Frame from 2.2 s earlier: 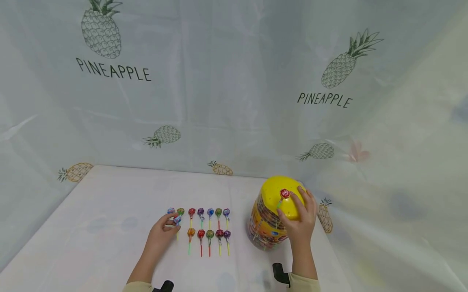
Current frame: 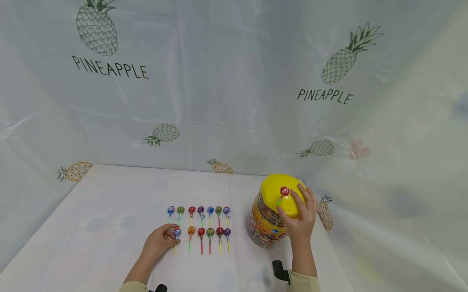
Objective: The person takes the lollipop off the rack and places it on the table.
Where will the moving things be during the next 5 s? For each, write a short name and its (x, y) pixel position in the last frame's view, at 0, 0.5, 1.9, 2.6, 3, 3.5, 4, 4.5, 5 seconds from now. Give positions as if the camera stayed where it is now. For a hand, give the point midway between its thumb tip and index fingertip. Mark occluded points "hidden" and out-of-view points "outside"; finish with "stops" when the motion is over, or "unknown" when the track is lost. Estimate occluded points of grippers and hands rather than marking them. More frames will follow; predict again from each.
red-orange lollipop with green stick: (284, 191) (284, 191) (284, 191) (284, 191) (284, 191) (285, 193) (284, 192) (286, 191) (259, 192)
left hand: (177, 238) (177, 237) (237, 212) (272, 197) (286, 194) (289, 195) (284, 191) (293, 196) (265, 194)
right hand: (287, 201) (287, 201) (299, 200) stops

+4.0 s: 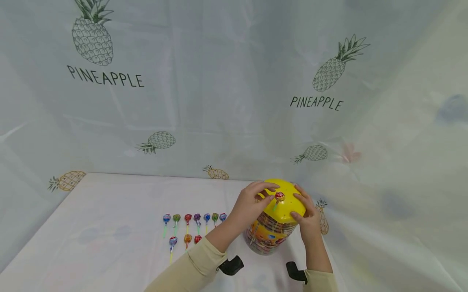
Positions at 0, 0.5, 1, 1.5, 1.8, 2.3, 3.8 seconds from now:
red-orange lollipop with green stick: (279, 196) (281, 195) (255, 197) (225, 206) (206, 209) (167, 218) (163, 241)
left hand: (279, 195) (287, 200) (260, 199) (229, 209) (210, 213) (171, 221) (163, 248)

